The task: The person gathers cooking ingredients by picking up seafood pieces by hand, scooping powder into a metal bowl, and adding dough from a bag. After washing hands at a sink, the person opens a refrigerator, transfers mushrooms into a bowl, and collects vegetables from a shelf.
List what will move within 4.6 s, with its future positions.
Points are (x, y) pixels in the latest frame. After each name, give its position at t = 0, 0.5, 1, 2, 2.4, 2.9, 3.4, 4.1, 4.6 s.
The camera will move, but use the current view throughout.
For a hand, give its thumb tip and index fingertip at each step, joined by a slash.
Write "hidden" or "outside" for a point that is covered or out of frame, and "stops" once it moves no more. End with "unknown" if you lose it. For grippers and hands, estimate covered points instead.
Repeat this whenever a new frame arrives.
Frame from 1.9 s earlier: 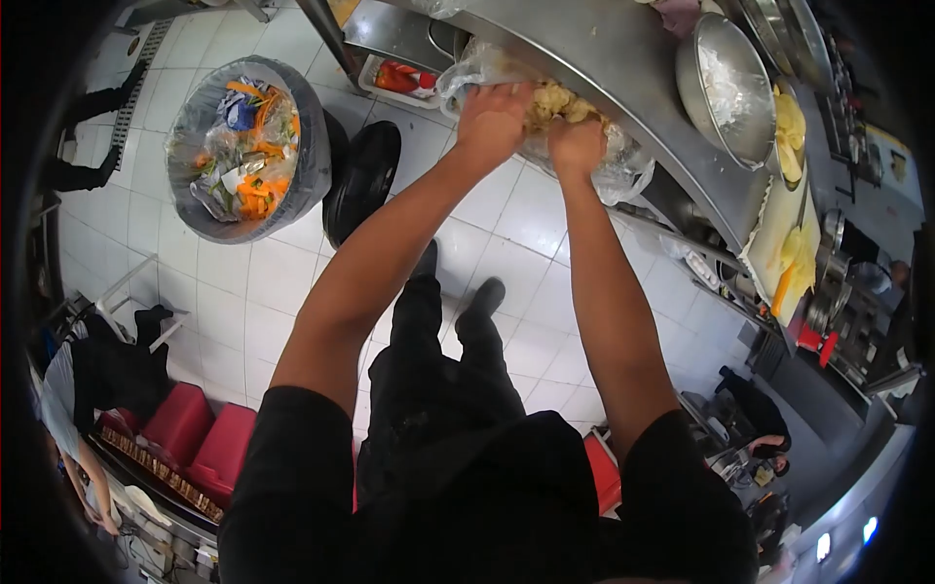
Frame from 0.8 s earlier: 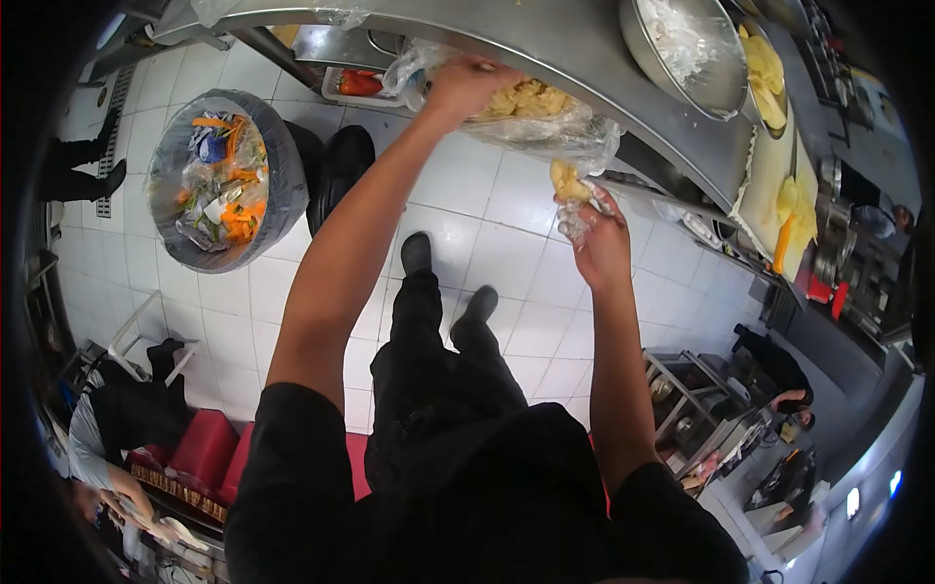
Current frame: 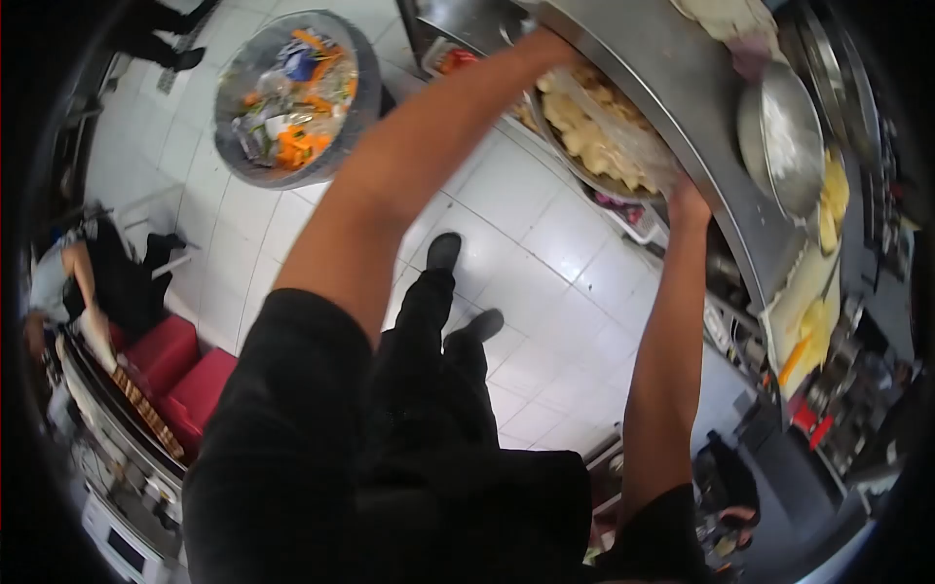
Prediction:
small ginger piece: (646, 193) (656, 184) (665, 176) (636, 177) (632, 210) (763, 337) (842, 345) (828, 204) (828, 204)
large knobby ginger root: hidden hidden (558, 98) (548, 105) (539, 79) (722, 294) (841, 291) (845, 184) (845, 184)
steel bowl with white powder: (780, 142) (780, 142) (780, 142) (780, 142) (780, 142) (780, 142) (780, 142) (780, 142) (794, 157)
left hand: (618, 49)/(628, 23) (640, 76)/(645, 51) (577, 84)/(576, 78) (547, 118)/(554, 91) (547, 92)/(538, 67) (755, 317)/(762, 274) (872, 332)/(869, 292) (790, 119)/(751, 47) (761, 152)/(747, 139)
right hand: (685, 152)/(695, 142) (660, 136)/(660, 125) (654, 181)/(668, 167) (636, 191)/(646, 174) (638, 228)/(646, 209) (759, 352)/(772, 334) (839, 366)/(846, 349) (816, 283)/(810, 246) (813, 371)/(816, 350)

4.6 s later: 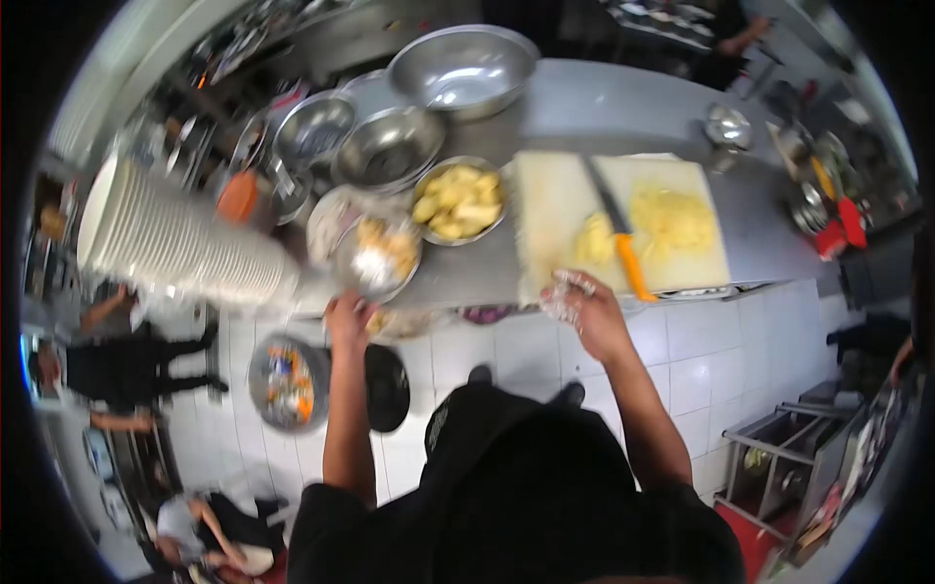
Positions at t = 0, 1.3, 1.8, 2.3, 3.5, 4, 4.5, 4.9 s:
steel bowl with white powder: (377, 257) (759, 161) (753, 144) stops
left hand: (354, 290)/(352, 291) (761, 169)/(757, 166) (765, 175)/(759, 174) (885, 243)/(883, 239) unknown
right hand: (565, 290)/(557, 275) (828, 386)/(828, 380) (836, 396)/(834, 392) (896, 330)/(895, 324) unknown

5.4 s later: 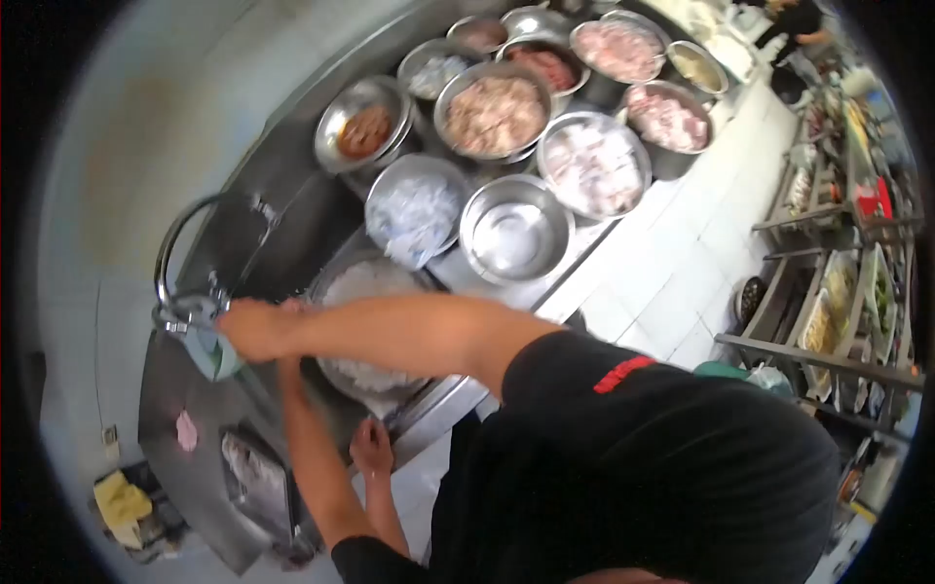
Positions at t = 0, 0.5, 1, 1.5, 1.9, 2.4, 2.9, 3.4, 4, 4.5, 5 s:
small steel mixing bowl: (875, 190) (875, 190) (875, 190) (875, 190) (875, 190) (875, 190) (875, 190) (875, 191) (900, 186) (867, 339) (831, 429)
left hand: (380, 426)/(374, 419) (334, 312)/(329, 309) (773, 280)/(769, 270) (784, 215)/(780, 212) (851, 189)/(847, 185) (878, 175)/(876, 175) stops
right hand: (248, 344)/(245, 340) (423, 246)/(415, 234) (775, 390)/(773, 391) (775, 439)/(774, 440) (701, 455)/(700, 459) (747, 391)/(744, 391) (740, 327)/(739, 327) (770, 292)/(768, 288) (778, 284)/(774, 285) (861, 371)/(858, 377) (832, 423)/(834, 428)

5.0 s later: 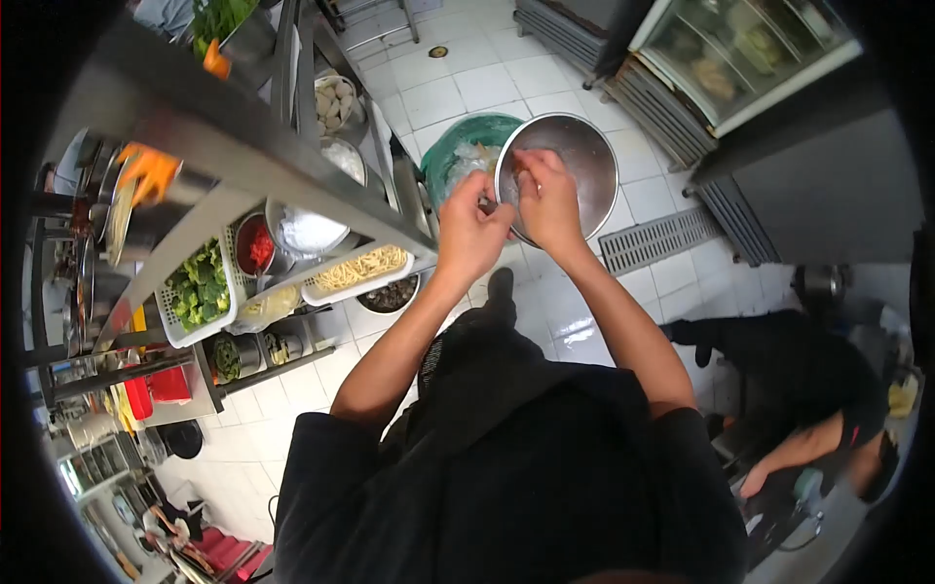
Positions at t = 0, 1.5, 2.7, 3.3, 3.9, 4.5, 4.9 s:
small steel mixing bowl: (558, 178) (557, 38) outside outside (542, 58) (649, 31) (685, 23)
glass refrigerator door: (738, 51) (765, 16) outside stops
left hand: (504, 206)/(492, 201) (559, 60)/(553, 62) outside outside (538, 80)/(540, 81) (645, 38)/(640, 38) (673, 17)/(672, 17)

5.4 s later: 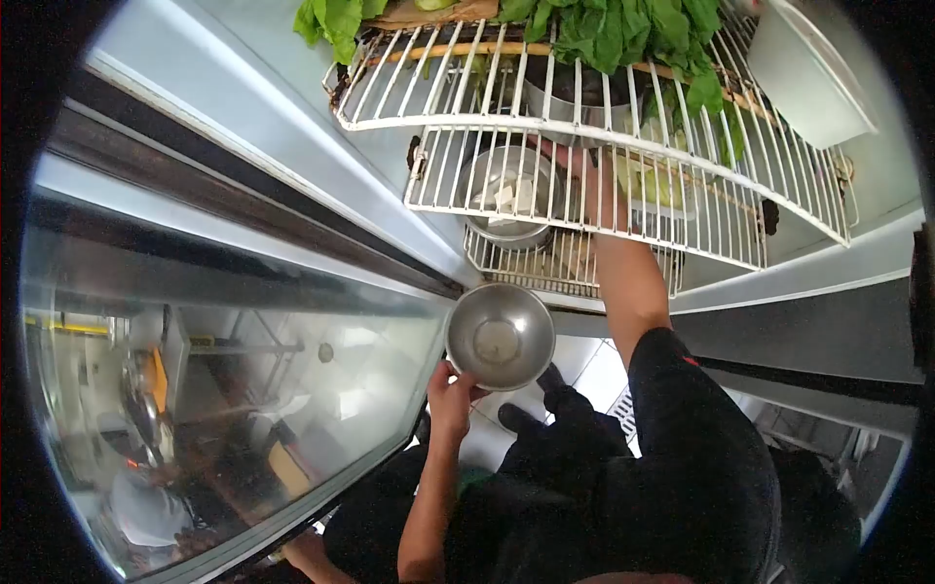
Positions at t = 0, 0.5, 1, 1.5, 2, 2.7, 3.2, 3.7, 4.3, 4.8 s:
small steel mixing bowl: (500, 337) (589, 321) (629, 322) (615, 320) (575, 314) (539, 313) (534, 327) (517, 356) (473, 407) (466, 402)
handful of mushrooms: hidden (598, 297) (630, 326) (489, 371) stops
left hand: (473, 371)/(468, 372) (557, 345)/(553, 341) (595, 336)/(587, 336) (575, 341)/(575, 334) (540, 342)/(539, 333) (508, 342)/(501, 341) (502, 359)/(492, 364) (487, 382)/(475, 383) (444, 435)/(433, 437) (441, 427)/(430, 429)
right hand: (596, 145)/(584, 135) (607, 292)/(598, 280) (655, 322)/(655, 307) (633, 322)/(630, 304) (586, 304)/(581, 286) (572, 174)/(569, 171) (577, 167)/(587, 165) (614, 279)/(610, 276) (577, 306)/(572, 285) (610, 207)/(635, 149)

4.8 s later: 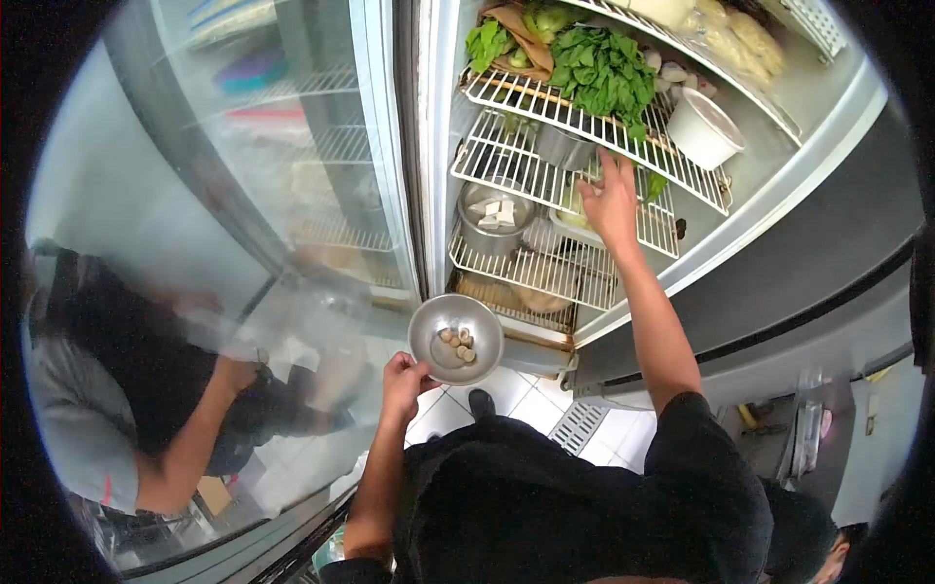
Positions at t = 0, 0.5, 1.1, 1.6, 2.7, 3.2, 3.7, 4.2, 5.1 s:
small steel mixing bowl: (456, 339) (458, 335) (463, 333) (473, 340) (478, 333) (450, 342) (460, 359) (490, 345) (492, 339)
small steel pot of sliced mushrooms: (565, 145) (559, 157) (601, 205) (607, 313) (605, 277) stops
left hand: (427, 363)/(416, 365) (427, 360)/(416, 360) (432, 361)/(422, 361) (443, 364)/(433, 365) (453, 361)/(447, 359) (432, 370)/(425, 368) (444, 383)/(437, 382) (471, 363)/(464, 363) (474, 355)/(469, 353)
right hand: (587, 182)/(603, 152) (574, 160)/(586, 147) (618, 234)/(633, 227) (612, 340)/(624, 336) (612, 302)/(616, 290) (546, 325)/(545, 324) (566, 286)/(568, 287) (551, 278)/(553, 278) (574, 280)/(574, 278)

